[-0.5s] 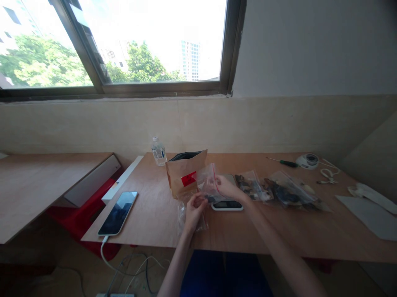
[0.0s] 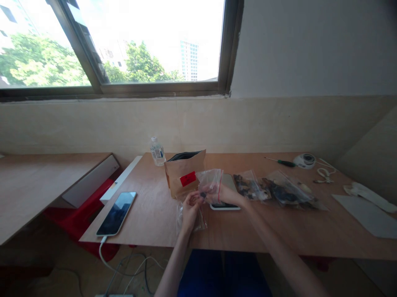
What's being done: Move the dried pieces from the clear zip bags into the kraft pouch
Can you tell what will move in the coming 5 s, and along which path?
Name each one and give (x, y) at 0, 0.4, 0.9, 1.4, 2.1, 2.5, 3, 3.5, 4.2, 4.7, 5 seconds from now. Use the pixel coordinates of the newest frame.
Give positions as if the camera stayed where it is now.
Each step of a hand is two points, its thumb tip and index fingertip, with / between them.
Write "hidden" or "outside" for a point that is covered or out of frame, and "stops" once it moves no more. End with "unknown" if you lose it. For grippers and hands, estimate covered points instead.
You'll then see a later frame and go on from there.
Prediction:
clear zip bag with red seal: (210, 186) (207, 186) (207, 190) (211, 186) (216, 198) (197, 207) (195, 209) (196, 211) (193, 217) stops
clear zip bag with red seal: (251, 186) (251, 186) (251, 186) (251, 186) (251, 186) (251, 186) (251, 186) (250, 185) (230, 190) (205, 199) (206, 198)
small dark dried piece: (203, 195) (220, 179) (183, 156) hidden hidden hidden hidden hidden hidden hidden hidden
left hand: (203, 199)/(200, 193) (202, 198)/(199, 194) (201, 198)/(200, 194) (203, 198)/(202, 195) (205, 182)/(208, 186) (185, 193)/(187, 197) (182, 201)/(176, 195) (202, 211)/(197, 198) (219, 203)/(222, 202) (201, 201)/(203, 205) (207, 202)/(209, 207)
right hand: (205, 198)/(201, 194) (221, 180)/(216, 176) (186, 155)/(181, 154) (216, 169)/(219, 165) (222, 181)/(220, 180) (204, 188)/(202, 190) (211, 191)/(209, 183) (259, 183)/(261, 182) (228, 190)/(226, 196) (207, 204)/(204, 209) (210, 204)/(210, 209)

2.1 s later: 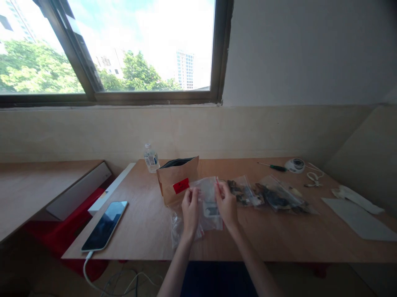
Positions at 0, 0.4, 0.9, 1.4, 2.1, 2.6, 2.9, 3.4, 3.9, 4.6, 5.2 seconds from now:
clear zip bag with red seal: (208, 205) (190, 215) (187, 217) (189, 219) (184, 227) stops
clear zip bag with red seal: (243, 192) (243, 192) (243, 192) (242, 190) (216, 197) (193, 206) (193, 205) (219, 194) (198, 199) (187, 201) (187, 202)
left hand: (197, 189)/(201, 193) (178, 200)/(180, 204) (175, 209)/(169, 203) (196, 218)/(191, 205) (211, 210)/(214, 209) (194, 209)/(196, 213) (200, 209)/(201, 215) (199, 211)/(205, 214) (201, 210)/(191, 194) (195, 210)/(191, 199) (195, 209)/(193, 202)
right hand: (215, 187)/(213, 186) (197, 195)/(196, 197) (204, 197)/(203, 190) (252, 188)/(254, 187) (220, 197)/(218, 202) (199, 211)/(196, 216) (202, 211)/(202, 217) (233, 185)/(234, 188) (210, 192)/(204, 192) (190, 203)/(183, 196) (196, 197)/(185, 197)

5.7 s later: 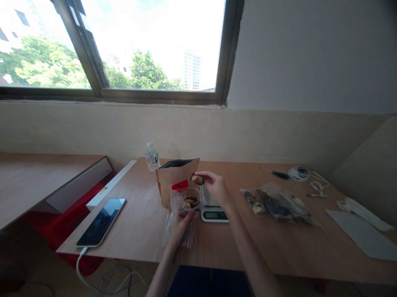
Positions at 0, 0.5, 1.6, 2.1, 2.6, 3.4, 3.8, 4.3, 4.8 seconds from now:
round brown dried piece: (197, 179) (180, 163) hidden hidden hidden hidden hidden hidden hidden
dark brown dried slice: hidden hidden (196, 201) (197, 204) (194, 202) (178, 160) hidden hidden hidden
right hand: (201, 179)/(195, 175) (186, 164)/(175, 161) (193, 205)/(186, 201) (196, 205)/(185, 203) (194, 203)/(186, 202) (176, 161)/(174, 160) (180, 168)/(176, 165) (191, 205)/(184, 204) (184, 212)/(185, 200)

